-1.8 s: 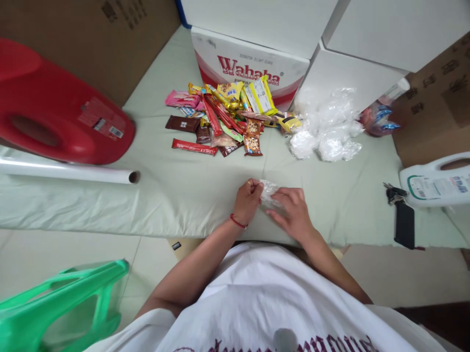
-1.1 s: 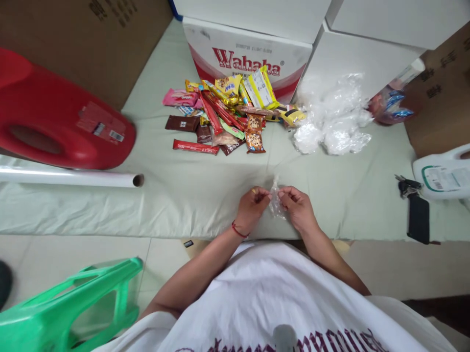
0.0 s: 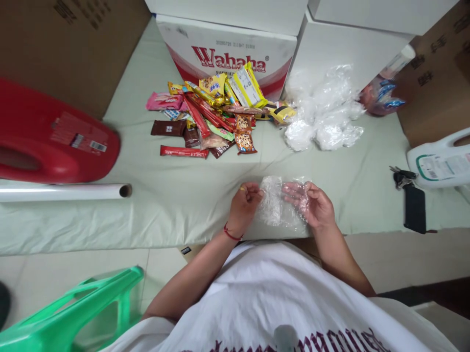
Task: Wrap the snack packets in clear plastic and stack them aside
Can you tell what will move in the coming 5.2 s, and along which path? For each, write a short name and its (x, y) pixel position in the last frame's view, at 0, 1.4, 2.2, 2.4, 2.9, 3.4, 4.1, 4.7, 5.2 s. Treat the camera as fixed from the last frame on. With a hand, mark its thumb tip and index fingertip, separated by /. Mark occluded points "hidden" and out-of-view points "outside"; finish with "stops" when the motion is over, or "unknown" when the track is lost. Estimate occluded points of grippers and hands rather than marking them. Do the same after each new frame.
clear plastic wrap sheet: (282, 201) (302, 210) (287, 209) (283, 208) (281, 207) (295, 208) (285, 203) (275, 206) (278, 207)
left hand: (263, 192)/(260, 190) (287, 202)/(279, 198) (254, 196)/(250, 198) (248, 191)/(243, 194) (251, 196)/(252, 179) (287, 223)/(282, 192) (268, 217)/(260, 213) (244, 210)/(235, 209) (259, 218)/(257, 196)
right hand: (305, 192)/(305, 194) (308, 198)/(308, 200) (323, 193)/(322, 191) (319, 189)/(320, 190) (305, 184)/(309, 188) (313, 182)/(315, 188) (307, 168)/(312, 175) (298, 172)/(303, 178) (299, 174)/(304, 179)

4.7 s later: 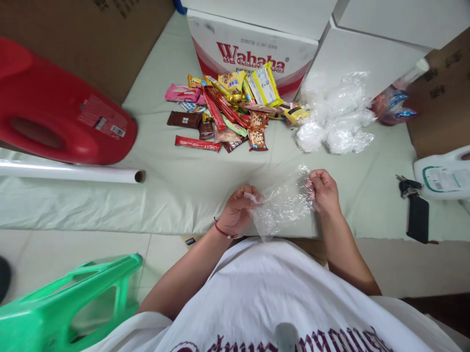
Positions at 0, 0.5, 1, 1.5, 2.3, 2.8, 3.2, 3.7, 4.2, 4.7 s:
clear plastic wrap sheet: (284, 202) (287, 204) (290, 203) (287, 198) (270, 186) (266, 178) (272, 176) (269, 176) (273, 174) (276, 175)
left hand: (255, 203)/(246, 202) (269, 212)/(267, 192) (268, 200)/(270, 200) (258, 202)/(254, 203) (235, 206)/(235, 200) (242, 194)/(240, 192) (253, 199)/(262, 200) (257, 215)/(254, 197) (261, 208)/(259, 204) (273, 207)/(270, 204)
right hand: (309, 172)/(313, 178) (309, 174)/(313, 180) (311, 173)/(314, 180) (318, 172)/(321, 178) (295, 154)/(294, 156) (287, 143)/(284, 144) (284, 145)/(281, 145) (286, 142)/(283, 143) (279, 206)/(275, 212) (272, 200)/(278, 206)

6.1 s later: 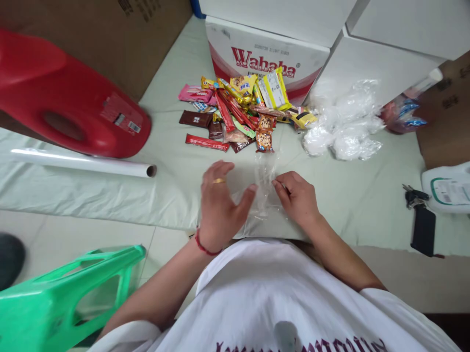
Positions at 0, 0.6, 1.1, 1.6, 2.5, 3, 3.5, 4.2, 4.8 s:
clear plastic wrap sheet: (264, 191) (272, 199) (270, 202) (265, 198) (278, 192) (272, 194) stops
yellow snack packet with black stripe: (303, 118) (303, 118) (303, 118) (303, 118) (303, 118) (303, 118) (306, 115) (313, 110) (253, 143)
left hand: (249, 186)/(237, 170) (239, 173)/(239, 180) (236, 177)/(237, 189) (250, 172)/(238, 161) (259, 179)/(258, 164) (251, 177)/(252, 160) stops
right hand: (277, 182)/(274, 185) (303, 186)/(303, 194) (289, 184)/(288, 178) (293, 170)/(294, 175) (302, 176)/(305, 169) (322, 175)/(321, 176) unknown

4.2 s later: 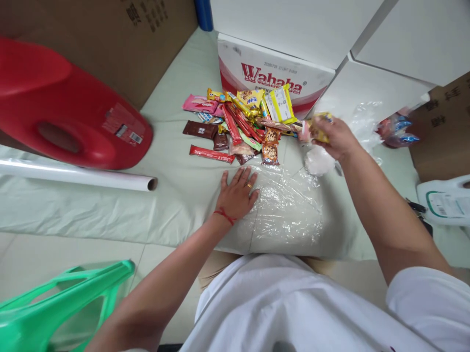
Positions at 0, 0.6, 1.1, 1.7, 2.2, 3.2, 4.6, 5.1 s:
yellow snack packet with black stripe: (320, 127) (261, 157) (248, 85) (289, 108) (273, 196) (272, 195) (283, 196) (283, 196)
yellow snack packet with blue lettering: (250, 98) (250, 98) (261, 100) (276, 103) hidden hidden hidden hidden
right hand: (314, 116)/(315, 121) (253, 169)/(251, 157) (246, 98)/(245, 83) (266, 115)/(275, 98) (271, 210)/(267, 186) (271, 206)/(268, 186) (305, 224)/(301, 212) (314, 240)/(306, 237)

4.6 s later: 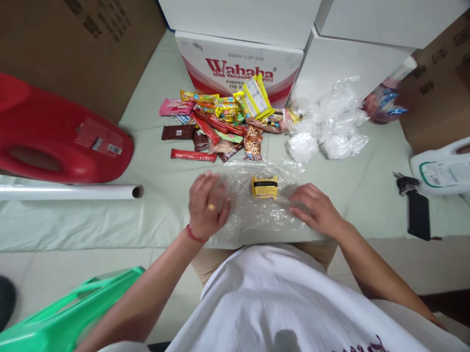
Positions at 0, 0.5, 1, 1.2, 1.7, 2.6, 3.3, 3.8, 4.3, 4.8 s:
clear plastic wrap sheet: (261, 202) (265, 201) (262, 190) (263, 189) (265, 182) (269, 184) stops
left hand: (230, 201)/(230, 184) (235, 243)/(237, 224) (227, 219)/(230, 209) (236, 227)/(247, 216) (228, 186)/(227, 199) (250, 194)/(255, 180) (253, 180)/(253, 185) (231, 183)/(231, 183) (240, 201)/(272, 192) (240, 199)/(236, 201)
right hand: (289, 211)/(285, 200) (302, 226)/(295, 225) (307, 196)/(305, 198) (305, 193)/(304, 195) (301, 175)/(303, 179) (294, 175)/(300, 182) (293, 175)/(299, 183) (292, 174)/(298, 181) (291, 173)/(297, 180) (295, 172)/(299, 178)

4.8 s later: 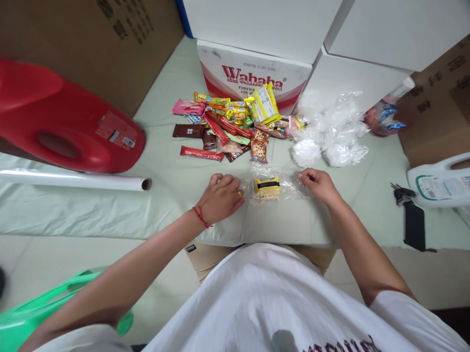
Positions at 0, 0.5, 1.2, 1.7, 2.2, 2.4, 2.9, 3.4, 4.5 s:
left hand: (244, 198)/(239, 200) (245, 206)/(244, 196) (249, 203)/(244, 194) (238, 189)/(239, 197) (237, 186)/(236, 196) (230, 187)/(233, 200) (245, 175)/(232, 163) (251, 170)/(242, 153) (256, 166)/(262, 158)
right hand: (298, 176)/(301, 182) (295, 170)/(301, 177) (296, 169)/(301, 175) (299, 174)/(303, 179) (268, 199)/(258, 192) (258, 201)/(251, 187) stops

